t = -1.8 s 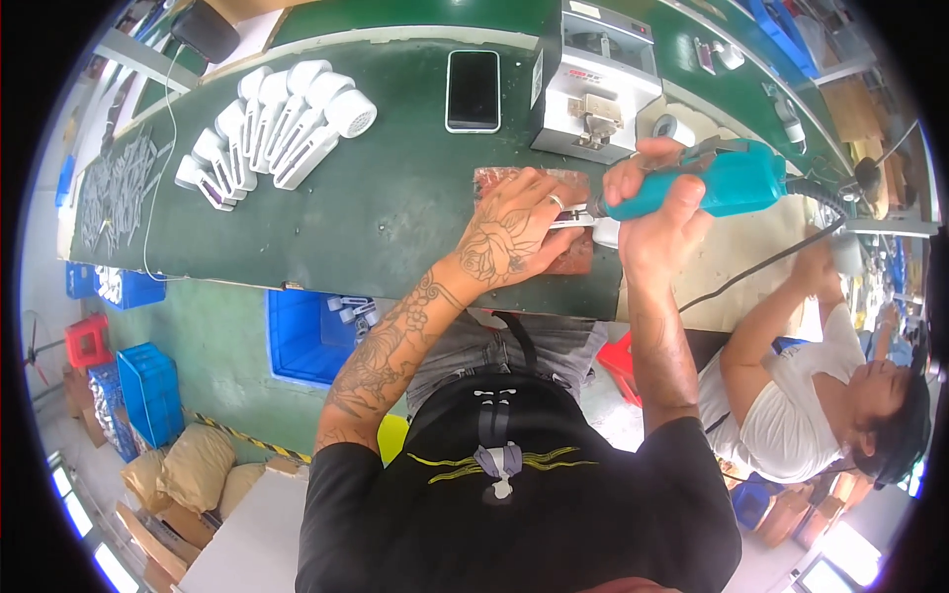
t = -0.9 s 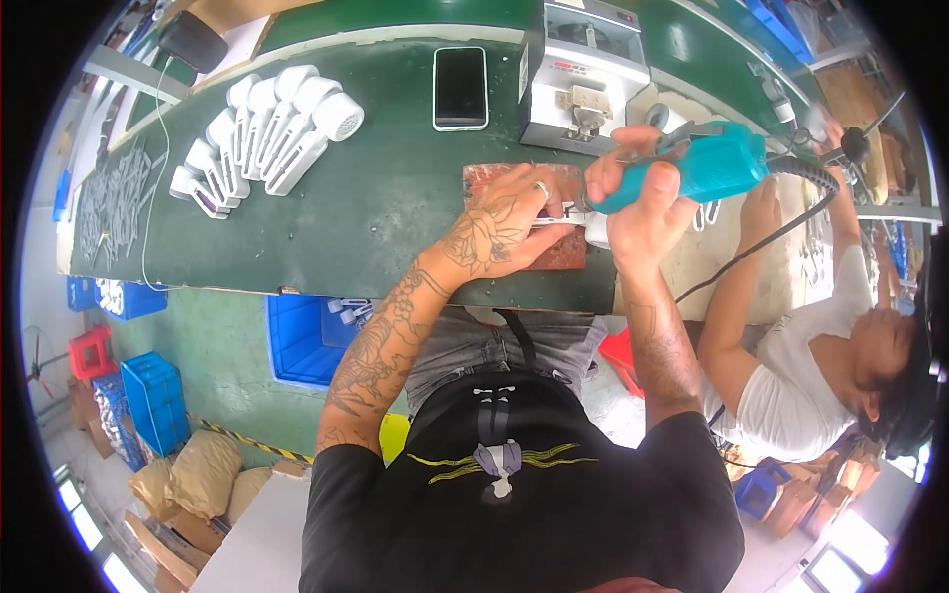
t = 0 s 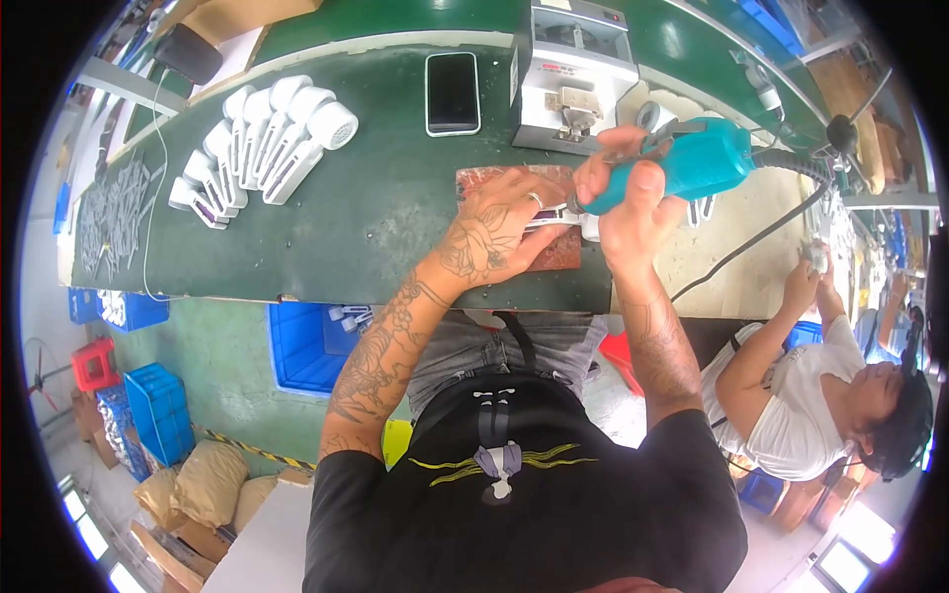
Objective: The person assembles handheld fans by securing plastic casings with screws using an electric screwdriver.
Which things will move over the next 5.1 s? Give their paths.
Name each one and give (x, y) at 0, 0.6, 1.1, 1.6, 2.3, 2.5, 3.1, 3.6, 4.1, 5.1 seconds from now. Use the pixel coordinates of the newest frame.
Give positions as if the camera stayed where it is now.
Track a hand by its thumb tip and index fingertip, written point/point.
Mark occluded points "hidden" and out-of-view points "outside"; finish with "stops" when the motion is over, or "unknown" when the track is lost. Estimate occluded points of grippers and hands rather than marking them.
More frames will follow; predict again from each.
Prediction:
teal electric screwdriver: (675, 168) (654, 63) (674, 110) (651, 124) (650, 70) (641, 63) (670, 154) (663, 158) (718, 303) (718, 312)
white handheld fan: (558, 216) (571, 201) (571, 200) (565, 203) (573, 203) (569, 201) (567, 201) (565, 198) (469, 167) (368, 141)
left hand: (561, 229)/(559, 196) (555, 199)/(558, 186) (558, 198)/(561, 183) (556, 200)/(553, 185) (552, 197)/(556, 183) (551, 198)/(557, 181) (556, 210)/(557, 184) (555, 209)/(556, 182) (466, 201)/(475, 198) (617, 202)/(597, 165)
right hand: (644, 166)/(602, 138) (625, 43)/(600, 48) (646, 89)/(612, 98) (623, 114)/(600, 125) (620, 53)/(598, 63) (606, 49)/(584, 65) (638, 141)/(614, 139) (633, 153)/(605, 155) (749, 328)/(685, 262) (715, 339)/(669, 283)

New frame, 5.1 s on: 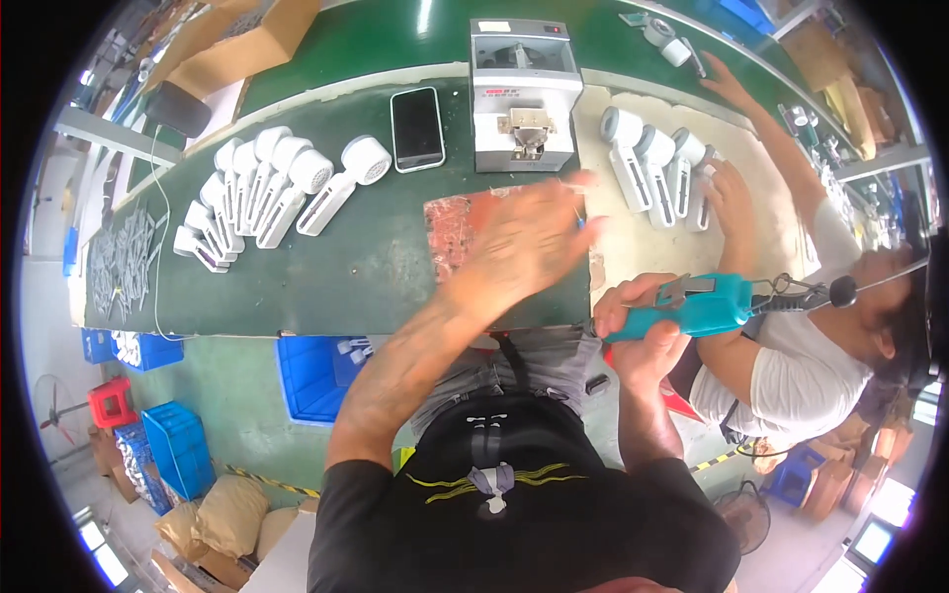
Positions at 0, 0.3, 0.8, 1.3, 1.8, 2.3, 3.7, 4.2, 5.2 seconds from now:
teal electric screwdriver: (682, 310) (691, 335) (661, 268) (648, 202) (630, 191) (628, 182) (578, 69) (596, 126) (591, 67)
white handheld fan: (624, 154) (620, 158) (550, 232) (541, 240) (534, 249) (536, 249) (531, 220) stops
left hand: (575, 214)/(553, 180) (642, 191)/(630, 161) (531, 246)/(532, 220) (533, 254)/(528, 232) (540, 257)/(527, 237) (539, 262)/(522, 243) (539, 237)/(522, 204) (536, 239)/(514, 205) (518, 224)/(525, 198)
right hand: (676, 338)/(632, 287) (679, 366)/(637, 306) (645, 283)/(620, 246) (652, 216)/(591, 173) (623, 202)/(574, 165) (609, 187)/(567, 160) (541, 66)/(527, 84) (566, 118)/(545, 124) (560, 57)/(539, 72)

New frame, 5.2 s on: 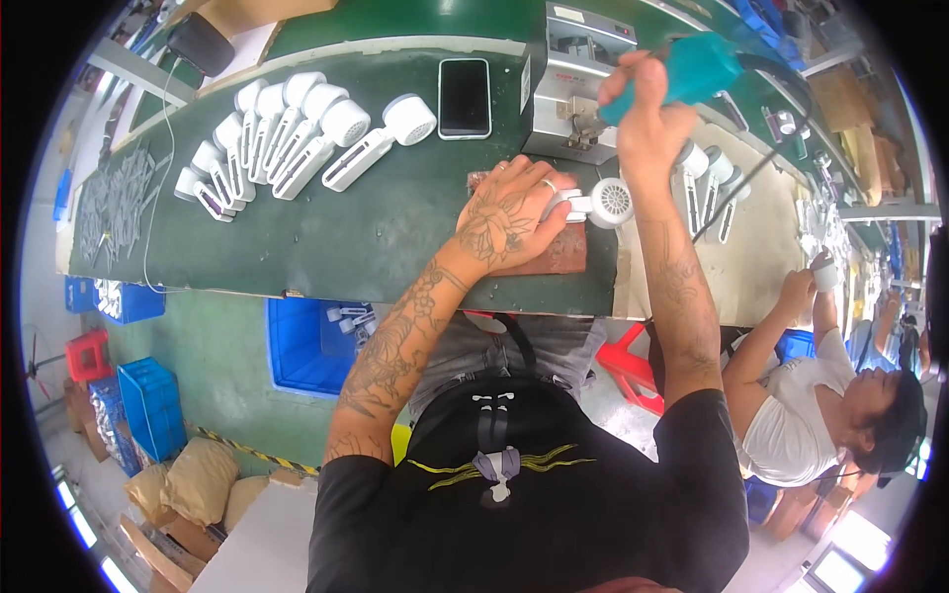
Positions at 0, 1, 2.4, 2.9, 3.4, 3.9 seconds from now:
teal electric screwdriver: (675, 79) (671, 167) (701, 300) (711, 311) (724, 339) (713, 293)
white handheld fan: (381, 141) (381, 141) (357, 150) (328, 93) (341, 88) (341, 88)
white handheld fan: (581, 205) (576, 209) (378, 175) (341, 118) (351, 117) (351, 117)
white handheld fan: (691, 184) (691, 184) (691, 184) (691, 184) (698, 185) (666, 202)
row of white handheld fans: (265, 141) (265, 141) (252, 146) (243, 141) (251, 136) (251, 136)
left hand: (563, 210)/(572, 186) (571, 217)/(563, 188) (387, 182)/(349, 130) (355, 121)/(309, 91) (700, 196)/(662, 170) (623, 214)/(618, 189)
right hand: (653, 63)/(619, 69) (650, 159)/(621, 153) (709, 323)/(655, 276) (706, 335)/(661, 287) (714, 361)/(677, 309) (695, 306)/(676, 268)

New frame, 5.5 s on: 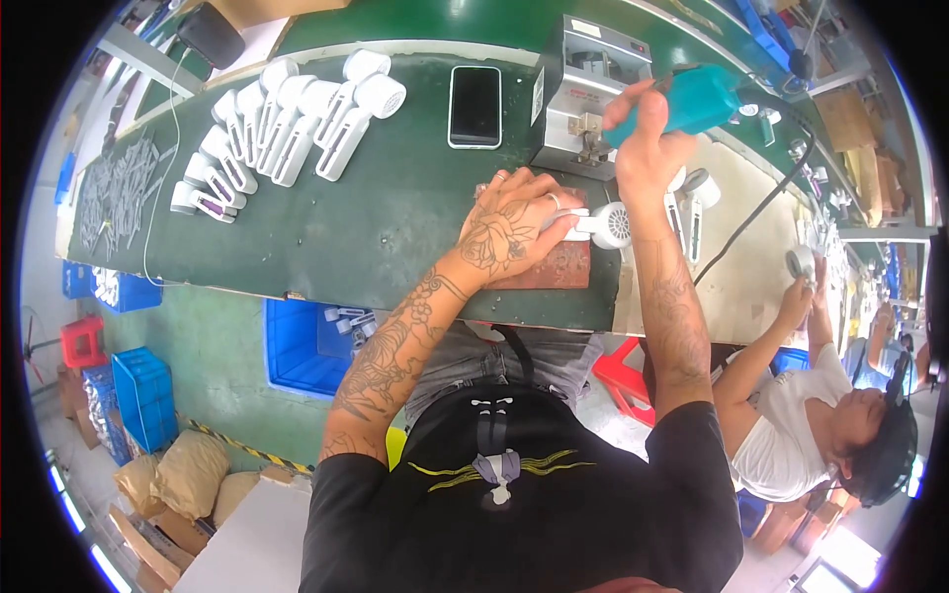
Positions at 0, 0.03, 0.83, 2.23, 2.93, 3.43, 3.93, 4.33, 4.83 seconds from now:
teal electric screwdriver: (676, 107) (675, 106) (673, 160) (693, 154) (679, 198) (727, 302) (716, 328) (717, 330) (722, 339)
white handheld fan: (584, 224) (584, 224) (581, 226) (585, 225) (582, 225) (583, 261) (409, 161) (384, 144) (384, 144)
white handheld fan: (675, 200) (675, 200) (675, 200) (675, 200) (675, 200) (675, 200) (675, 200) (675, 200) (644, 209)
left hand: (569, 224)/(573, 207) (570, 224)/(574, 208) (570, 225)/(561, 211) (566, 221)/(562, 204) (564, 224)/(558, 207) (560, 276)/(563, 249) (404, 187)/(385, 179) (640, 234)/(639, 195) (613, 254)/(627, 220)
right hand: (651, 89)/(626, 89) (648, 91)/(623, 91) (644, 146)/(623, 150) (665, 132)/(633, 135) (649, 191)/(625, 190) (740, 322)/(690, 261) (719, 350)/(680, 292) (712, 355)/(673, 297) (718, 360)/(680, 302)

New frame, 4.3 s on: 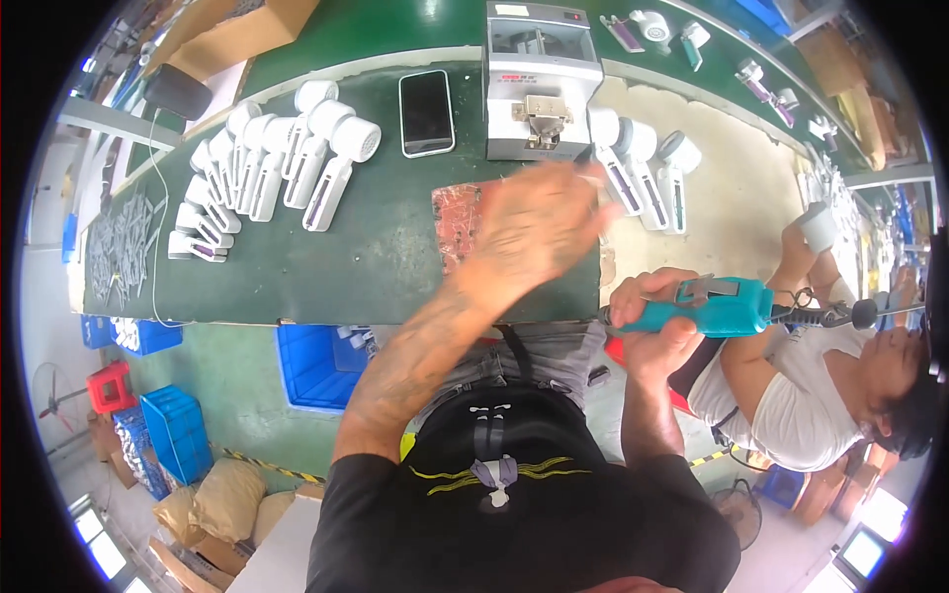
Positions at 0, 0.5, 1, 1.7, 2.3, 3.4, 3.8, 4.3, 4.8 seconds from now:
teal electric screwdriver: (697, 308) (706, 317) (682, 255) (646, 165) (645, 165) (602, 67) (612, 113) (608, 117) (609, 62)
white handheld fan: (611, 156) (596, 186) (548, 225) (556, 234) (544, 231) (535, 208) stops
left hand: (606, 213)/(598, 172) (583, 239)/(592, 201) (541, 241)/(533, 218) (543, 239)/(532, 210) (542, 240)/(533, 215) (537, 220)/(535, 189) (540, 221)/(534, 192) (542, 221)/(534, 190) (530, 212)/(543, 186)
right hand: (689, 338)/(647, 277) (698, 343)/(658, 281) (668, 281)/(614, 225) (602, 168)/(576, 148) (608, 167)/(573, 139) (563, 60)/(548, 73) (575, 107)/(557, 115) (573, 114)/(556, 128) (569, 53)/(554, 64)

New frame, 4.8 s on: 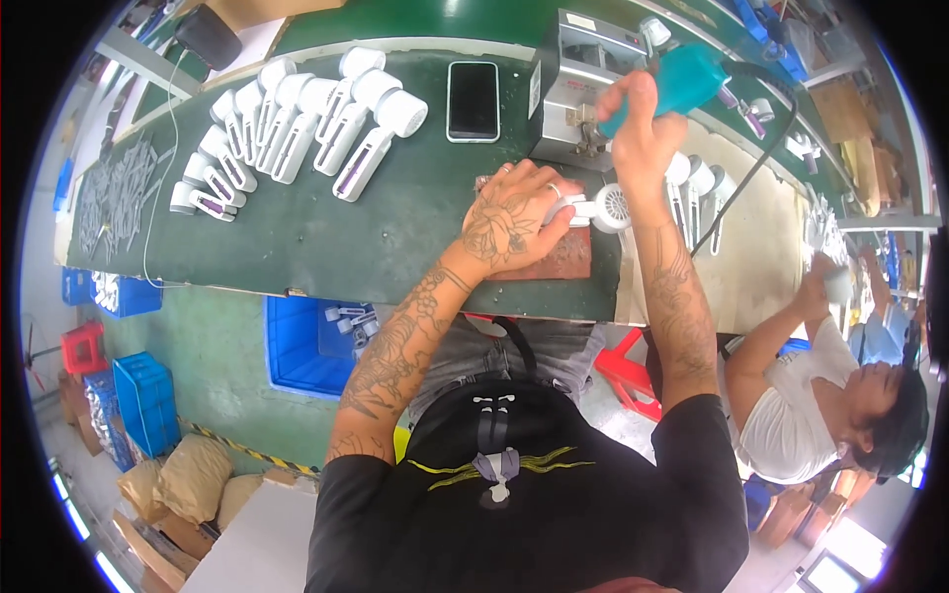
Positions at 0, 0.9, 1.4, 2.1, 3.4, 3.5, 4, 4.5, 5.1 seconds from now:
teal electric screwdriver: (667, 87) (669, 172) (717, 264) (700, 319) (723, 213) (720, 157) (641, 93) (670, 92) (665, 129)
white handheld fan: (583, 209) (580, 210) (553, 242) (202, 229) stops
white handheld fan: (676, 193) (676, 193) (676, 193) (676, 193) (586, 219) (587, 212) (578, 202) stops
left hand: (565, 212)/(579, 189) (564, 218)/(564, 194) (528, 255)/(531, 227) (320, 173)/(294, 156) (566, 224)/(575, 205) (563, 214)/(572, 192) (572, 218)/(577, 186) stops
right hand: (636, 73)/(615, 79) (637, 165)/(617, 170) (736, 273)/(683, 229) (692, 342)/(650, 292) (721, 208)/(668, 171) (709, 140)/(665, 117) (620, 82)/(598, 94) (636, 79)/(615, 85) (638, 117)/(612, 122)

